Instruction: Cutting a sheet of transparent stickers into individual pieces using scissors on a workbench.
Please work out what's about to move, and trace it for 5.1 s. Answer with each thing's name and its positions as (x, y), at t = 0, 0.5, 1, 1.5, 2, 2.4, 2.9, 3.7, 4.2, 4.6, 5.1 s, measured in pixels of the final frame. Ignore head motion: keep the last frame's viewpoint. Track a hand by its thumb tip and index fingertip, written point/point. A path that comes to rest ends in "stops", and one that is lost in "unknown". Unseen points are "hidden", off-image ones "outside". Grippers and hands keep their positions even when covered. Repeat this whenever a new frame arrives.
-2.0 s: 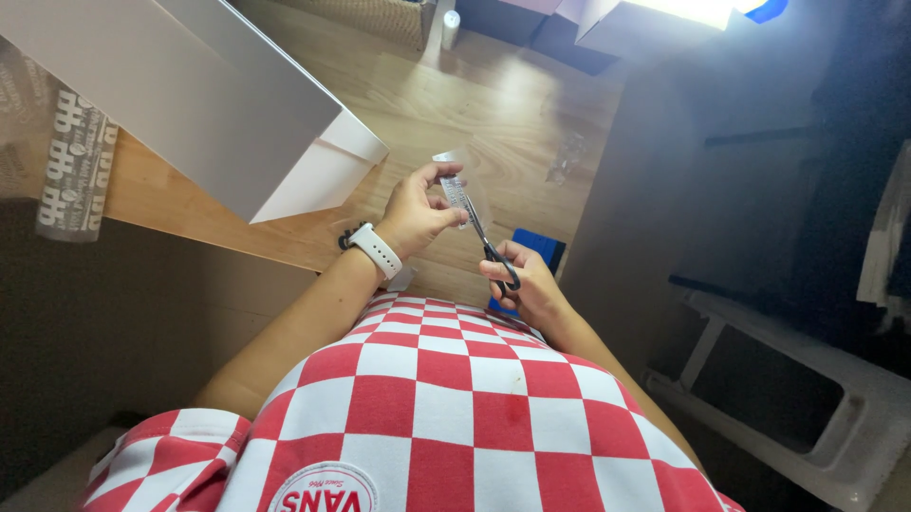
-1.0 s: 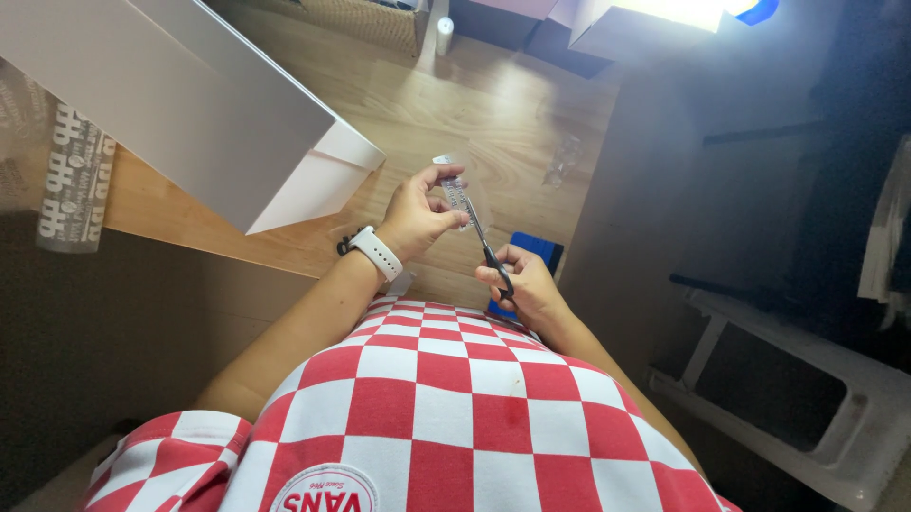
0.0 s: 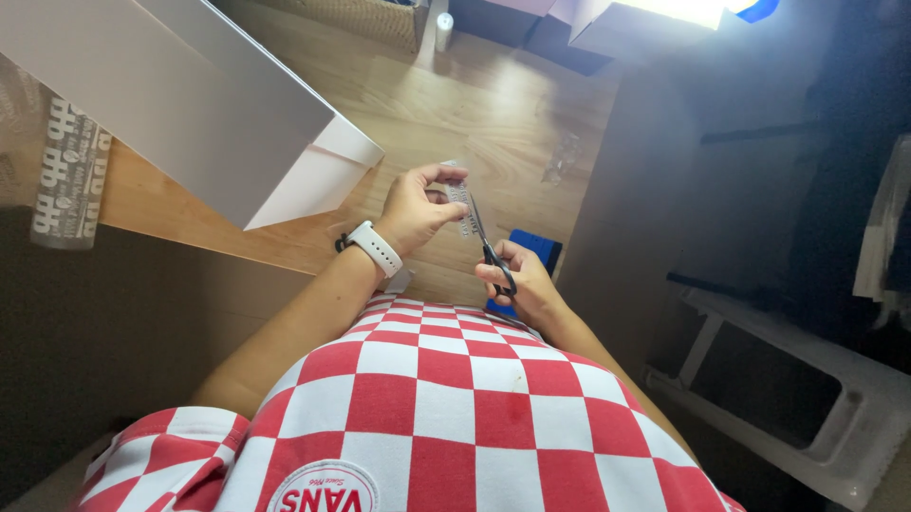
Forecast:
transparent sticker strip with black text: (460, 199) (469, 208) (469, 210) (466, 208) (472, 213) (474, 213) (471, 214) (453, 179) (457, 186) stops
left hand: (468, 208)/(467, 172) (476, 216)/(473, 174) (475, 216)/(472, 171) (462, 188)/(463, 198) (469, 196)/(469, 204) (471, 197)/(471, 204) (468, 201)/(469, 206) (456, 201)/(453, 168) (459, 209)/(458, 166) stops

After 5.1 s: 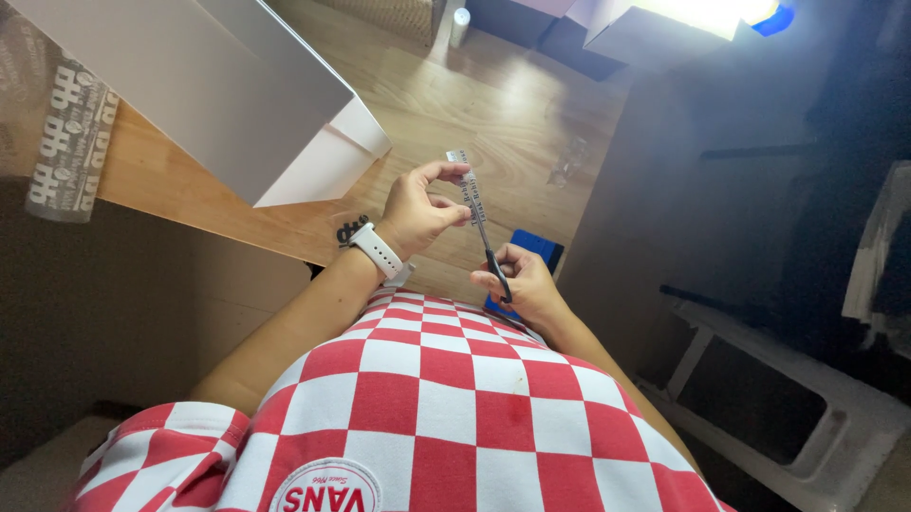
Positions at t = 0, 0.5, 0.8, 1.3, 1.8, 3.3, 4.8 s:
black-handled scissors: (491, 259) (492, 257) (490, 255) (490, 255) (489, 256) (491, 255) (518, 198)
transparent sticker strip with black text: (468, 188) (473, 194) (475, 200) (477, 204) (475, 207) (475, 226) (456, 190)
left hand: (469, 209)/(469, 166) (470, 200)/(470, 166) (471, 202)/(473, 169) (471, 204)/(475, 171) (462, 189)/(469, 168) (473, 220)/(472, 180) (468, 202)/(459, 169)
right hand: (473, 276)/(485, 269) (473, 273)/(484, 265) (471, 269)/(481, 262) (469, 266)/(481, 262) (469, 270)/(482, 264) (469, 267)/(485, 262) (475, 220)/(499, 199)

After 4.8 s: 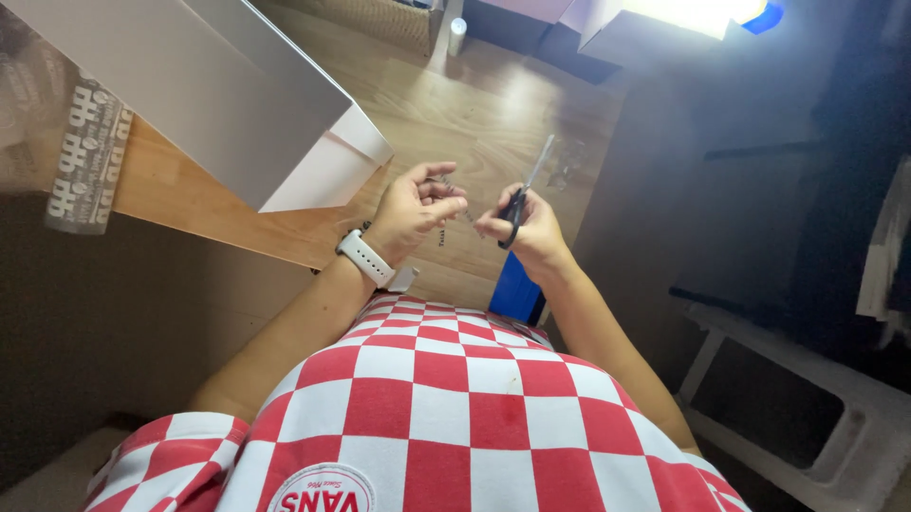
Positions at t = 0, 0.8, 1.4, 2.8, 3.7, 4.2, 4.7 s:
black-handled scissors: (518, 202) (502, 254) (498, 250) (499, 253) (498, 255) (496, 248) (496, 247)
transparent sticker strip with black text: (455, 195) (459, 184) (463, 185) (463, 185) (463, 188) (471, 195) (475, 199)
left hand: (468, 206)/(459, 174) (464, 195)/(469, 202) (465, 196)/(469, 205) (466, 195)/(470, 204) (463, 191)/(465, 196) (470, 200)/(473, 204) (474, 205)/(476, 207)
right hand: (475, 224)/(499, 203) (482, 277)/(480, 262) (479, 272)/(478, 257) (477, 273)/(479, 260) (477, 278)/(479, 260) (474, 266)/(475, 254) (473, 263)/(475, 255)

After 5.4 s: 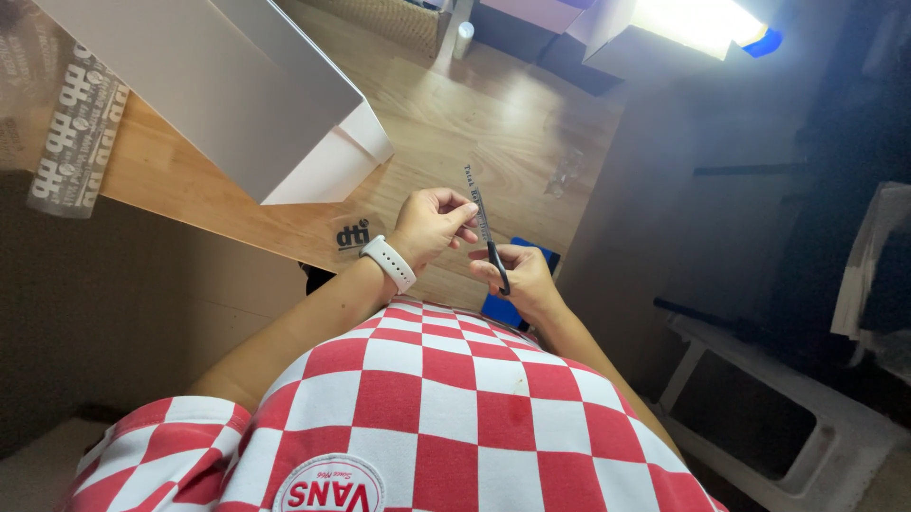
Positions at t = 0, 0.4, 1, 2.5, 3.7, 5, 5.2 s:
black-handled scissors: (492, 252) (492, 253) (493, 252) (493, 250) (516, 223) (497, 238) (488, 259)
transparent sticker strip with black text: (477, 203) (474, 205) (479, 212) (484, 218) (471, 198) (459, 182) (461, 176)
left hand: (474, 207)/(477, 209) (467, 192)/(468, 196) (472, 199)/(474, 202) (475, 200)/(477, 202) (464, 195)/(452, 179) (461, 195)/(454, 177) (462, 188)/(454, 171)
right hand: (469, 265)/(474, 256) (468, 271)/(474, 259) (467, 266)/(474, 257) (466, 266)/(473, 254) (490, 241)/(487, 228) (477, 255)/(475, 243) (470, 280)/(469, 265)

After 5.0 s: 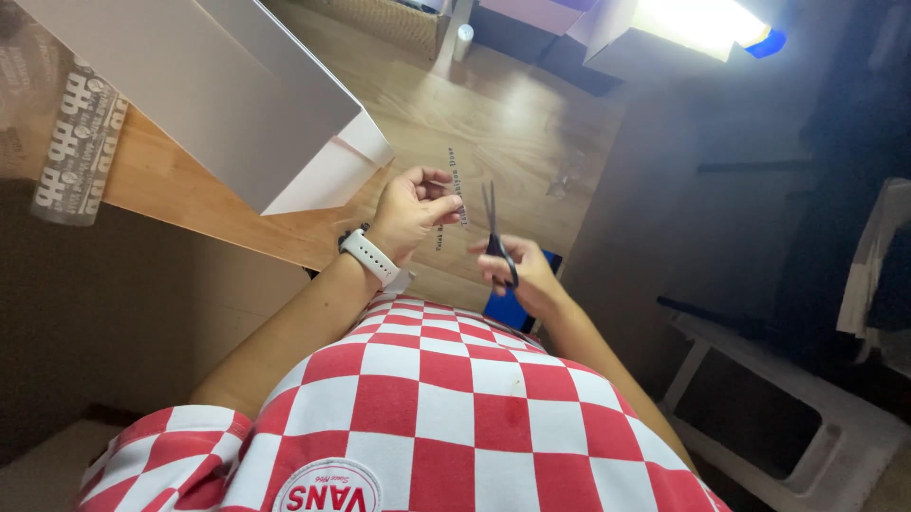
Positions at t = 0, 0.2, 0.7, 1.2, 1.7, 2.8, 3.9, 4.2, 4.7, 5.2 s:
black-handled scissors: (495, 242) (487, 263) (484, 259) (486, 258) (487, 258) (490, 256) (496, 244) stops
transparent sticker strip with black text: (457, 186) (458, 180) (457, 180) (461, 180) (461, 181) (470, 194) (486, 210) (487, 211) (484, 211) (477, 215)
left hand: (459, 199)/(452, 181) (460, 192)/(452, 176) (460, 191)/(451, 176) (462, 191)/(454, 176) (463, 192)/(456, 178) (473, 203)/(466, 188) (484, 202)/(481, 199) (485, 203)/(482, 200) (482, 202)/(481, 196) (475, 202)/(471, 188)
right hand: (476, 259)/(474, 247) (470, 284)/(469, 268) (466, 278)/(466, 262) (468, 278)/(468, 261) (466, 279)/(469, 262) (465, 274)/(470, 259) (473, 261)/(473, 248) (471, 257)/(473, 246) (469, 260)/(473, 250) (470, 264)/(474, 255)

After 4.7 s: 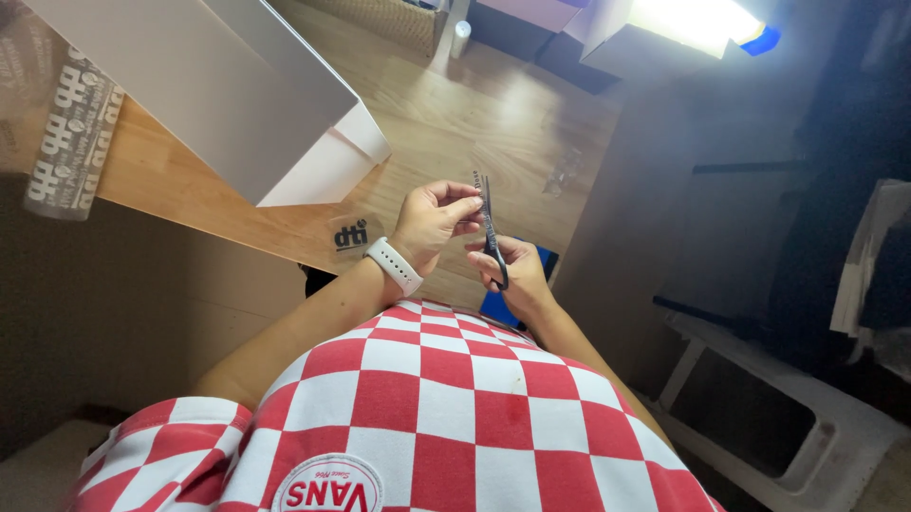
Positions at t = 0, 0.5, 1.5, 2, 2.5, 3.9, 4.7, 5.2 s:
black-handled scissors: (491, 240) (491, 242) (490, 244) (492, 243) (494, 246) (491, 246) (483, 250) (480, 271)
transparent sticker strip with black text: (483, 208) (475, 212) (476, 220) (479, 218) (485, 219) (480, 214) (473, 219) (458, 157)
left hand: (480, 199)/(479, 193) (474, 199)/(470, 185) (472, 209)/(460, 186) (477, 207)/(465, 186) (479, 203)/(474, 188) (475, 203)/(466, 189) (467, 207)/(455, 195) (447, 162)/(456, 149)
right hand: (467, 257)/(471, 247) (468, 261)/(473, 252) (472, 265)/(471, 253) (474, 261)/(474, 254) (474, 264)/(472, 256) (466, 260)/(470, 251) (461, 261)/(467, 259) (470, 288)/(477, 284)

